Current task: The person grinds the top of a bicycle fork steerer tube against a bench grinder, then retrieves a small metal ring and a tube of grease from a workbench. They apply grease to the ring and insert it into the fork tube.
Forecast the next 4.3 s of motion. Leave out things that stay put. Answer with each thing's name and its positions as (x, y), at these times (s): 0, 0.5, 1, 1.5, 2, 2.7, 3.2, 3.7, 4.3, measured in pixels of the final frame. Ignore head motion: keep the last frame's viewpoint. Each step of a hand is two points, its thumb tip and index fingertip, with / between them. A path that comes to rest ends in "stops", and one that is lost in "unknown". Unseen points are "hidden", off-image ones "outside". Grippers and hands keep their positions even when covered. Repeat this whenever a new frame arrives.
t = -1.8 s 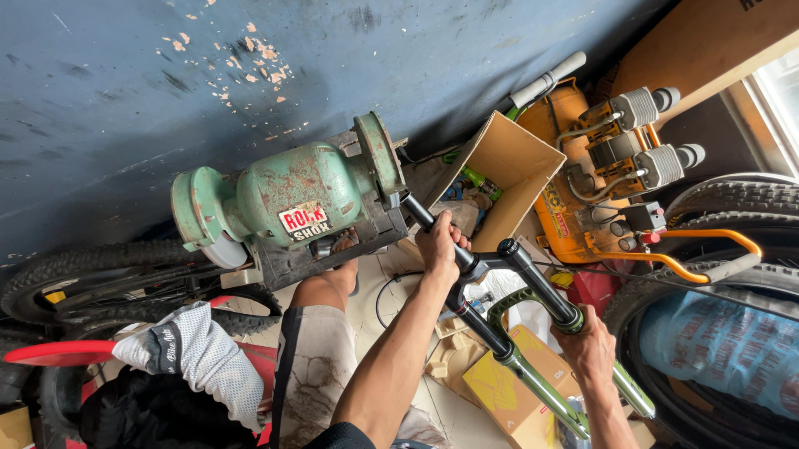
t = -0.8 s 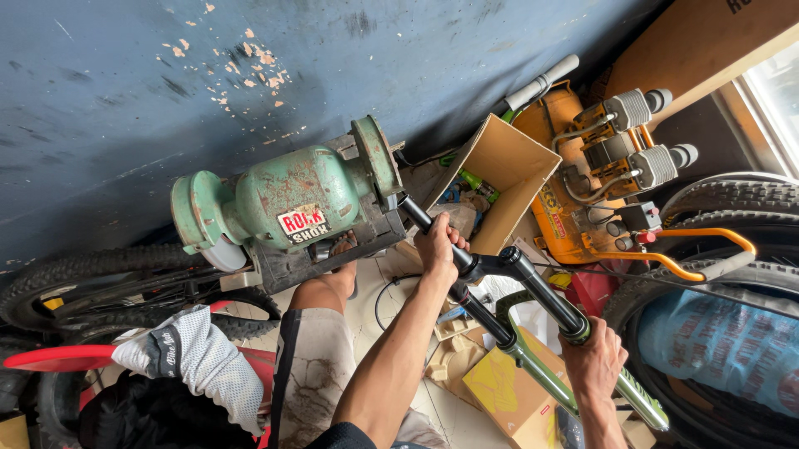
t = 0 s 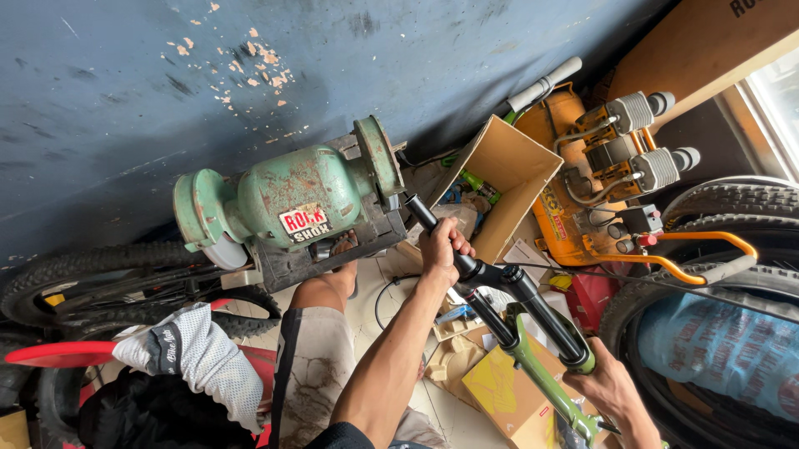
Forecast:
green and black bicycle suspension fork: (519, 317) (523, 316) (526, 312) (528, 310) (524, 314) (520, 318) (518, 317) (514, 316) (540, 337)
left hand: (456, 220)/(450, 234) (450, 217)/(446, 234) (449, 216)/(445, 232) (447, 213)/(443, 228) (445, 213)/(442, 229) (447, 217)/(443, 234) (447, 217)/(443, 231) (447, 217)/(443, 230) (450, 238)/(446, 257)
right hand: (563, 370)/(575, 352) (562, 371)/(570, 351) (562, 367)/(576, 344) (560, 362)/(580, 348) (555, 368)/(582, 355) (543, 398)/(554, 376) (542, 397)/(559, 379) (536, 398)/(557, 371) (527, 409)/(546, 396)

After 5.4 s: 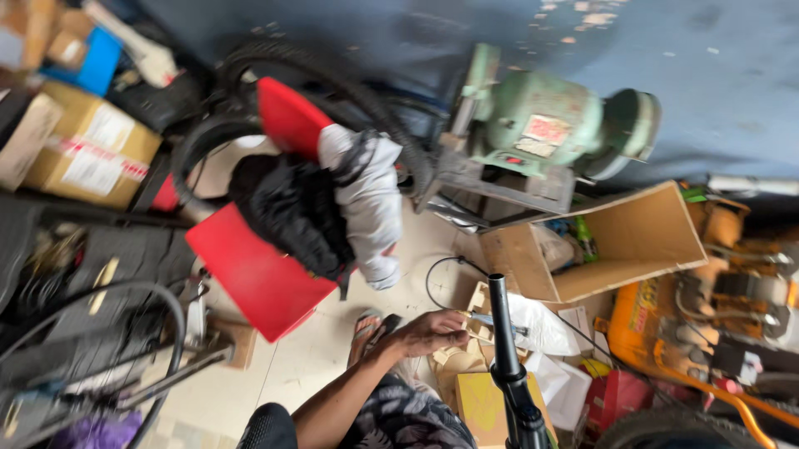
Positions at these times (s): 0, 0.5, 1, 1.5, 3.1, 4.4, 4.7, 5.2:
green and black bicycle suspension fork: (518, 405) (319, 438) outside outside outside outside outside outside
left hand: (464, 337)/(465, 320) (189, 384)/(209, 396) outside outside outside outside outside outside
right hand: (467, 349)/(477, 329) (335, 438)/(348, 395) (259, 436)/(254, 405) (288, 274)/(292, 251) (125, 323)/(131, 312) outside outside outside

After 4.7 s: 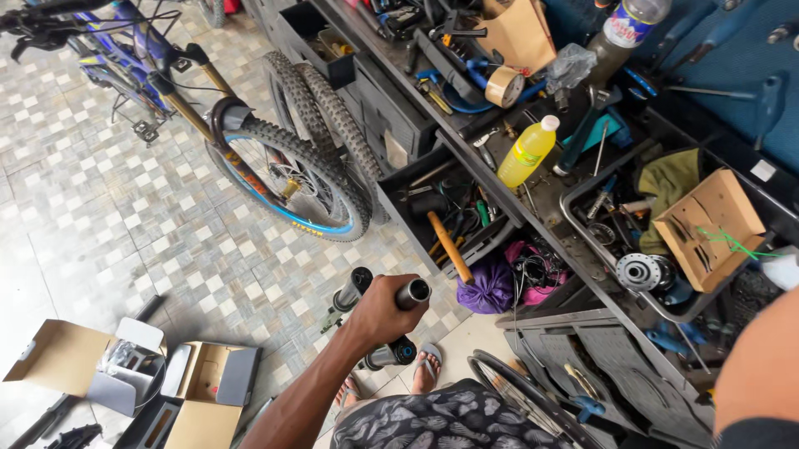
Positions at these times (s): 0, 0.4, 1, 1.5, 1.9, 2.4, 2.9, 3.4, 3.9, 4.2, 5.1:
green and black bicycle suspension fork: (377, 324) (311, 351) (278, 353) (287, 327) (309, 341) (326, 335) (371, 340) (428, 357) outside outside outside
dark grey rag: hidden (381, 327) (367, 347) (404, 270) (362, 281) (367, 278) (722, 192) (730, 191) hidden hidden hidden
left hand: (423, 303)/(414, 303) (368, 346)/(368, 338) (361, 356)/(361, 346) (347, 298)/(341, 295) (378, 295)/(376, 288) (396, 305)/(385, 301) (428, 321)/(423, 311) (470, 344)/(449, 349) outside outside outside
right hand: (597, 189)/(603, 163) (416, 349)/(369, 343) (386, 364)/(383, 354) (422, 289)/(417, 231) (388, 234)/(400, 233) (375, 279)/(388, 273) (729, 199)/(745, 204) (668, 324)/(679, 322) outside outside outside

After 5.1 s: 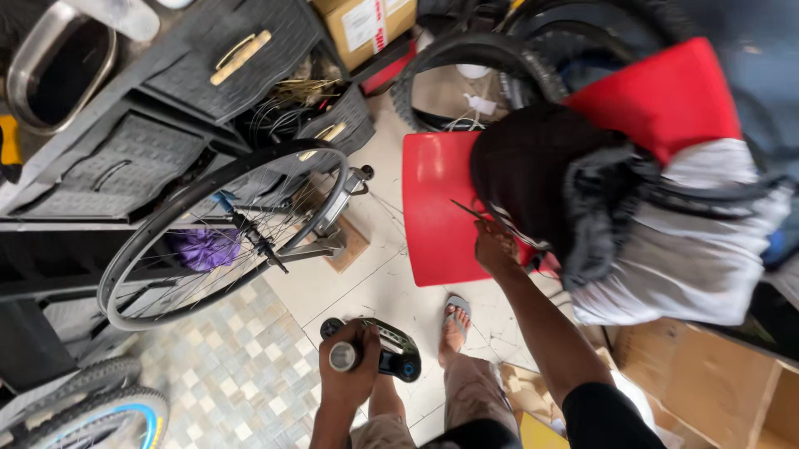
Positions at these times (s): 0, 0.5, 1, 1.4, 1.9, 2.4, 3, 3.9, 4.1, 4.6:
green and black bicycle suspension fork: (372, 352) (305, 372) outside outside outside outside outside outside outside outside
thin metal hand file: (474, 215) (448, 232) outside outside outside (131, 441) outside hidden hidden outside
left hand: (376, 331)/(367, 351) (318, 347)/(315, 365) outside/(183, 446) outside outside/(164, 442) (182, 415)/(182, 401) (167, 428)/(180, 413) (100, 435)/(112, 410) (77, 434)/(88, 413) outside
right hand: (481, 238)/(479, 225) (455, 241)/(462, 229) outside outside outside (158, 428)/(186, 419) outside outside outside outside

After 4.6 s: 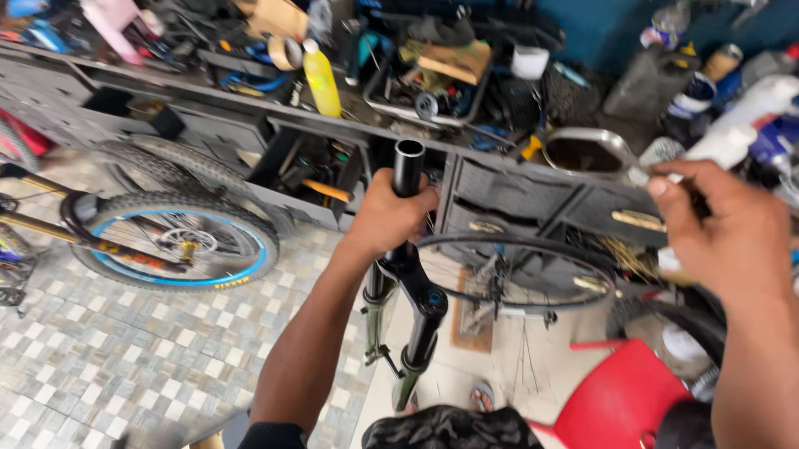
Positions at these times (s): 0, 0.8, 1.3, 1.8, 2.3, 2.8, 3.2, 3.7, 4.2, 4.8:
green and black bicycle suspension fork: (402, 293) (303, 296) (309, 242) (321, 159) (306, 181) (279, 262) (247, 353) (266, 348) (319, 271) (366, 307)
dark grey rag: (437, 31) (437, 31) (437, 31) (437, 31) outside (301, 208) (341, 152) (320, 270) (450, 5) (443, 43)
thin metal hand file: (649, 171) (534, 187) (461, 106) (385, 80) (396, 86) stops
left hand: (436, 194)/(419, 207) (366, 328)/(358, 322) (371, 253)/(347, 264) (364, 151)/(348, 165) (344, 143)/(337, 149) (330, 208)/(323, 205) (300, 266)/(294, 269) (325, 272)/(321, 270) (338, 232)/(334, 244) (410, 299)/(400, 287)
right hand: (657, 185)/(664, 170) (528, 199)/(536, 186) (467, 112)/(469, 101) (396, 75)/(401, 69) outside (296, 191)/(304, 178) (312, 121)/(328, 128) (294, 246)/(311, 247) (423, 15)/outside (403, 298)/(397, 285)

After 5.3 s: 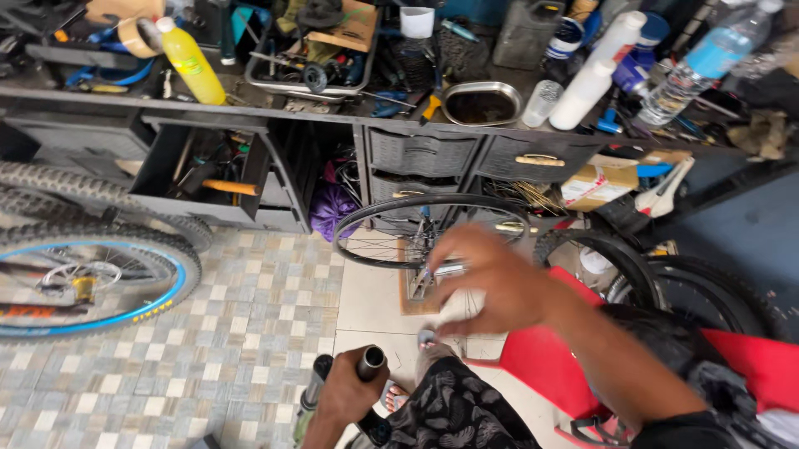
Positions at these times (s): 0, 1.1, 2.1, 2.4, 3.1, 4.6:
green and black bicycle suspension fork: (343, 393) (350, 294) (229, 211) (222, 186) (246, 159) (225, 144)
silver and black wheel hub: (316, 77) (316, 77) (317, 77) (346, 71) stops
left hand: (385, 366)/(380, 370) (360, 257)/(354, 276) (248, 187)/(237, 204) (244, 167)/(232, 183) (261, 146)/(251, 158) (257, 126)/(251, 100)
right hand: (437, 345)/(443, 311) (472, 199)/(466, 189) (307, 83)/(302, 65) (343, 43)/(344, 41) (352, 49)/(351, 53) (280, 108)/(268, 115)

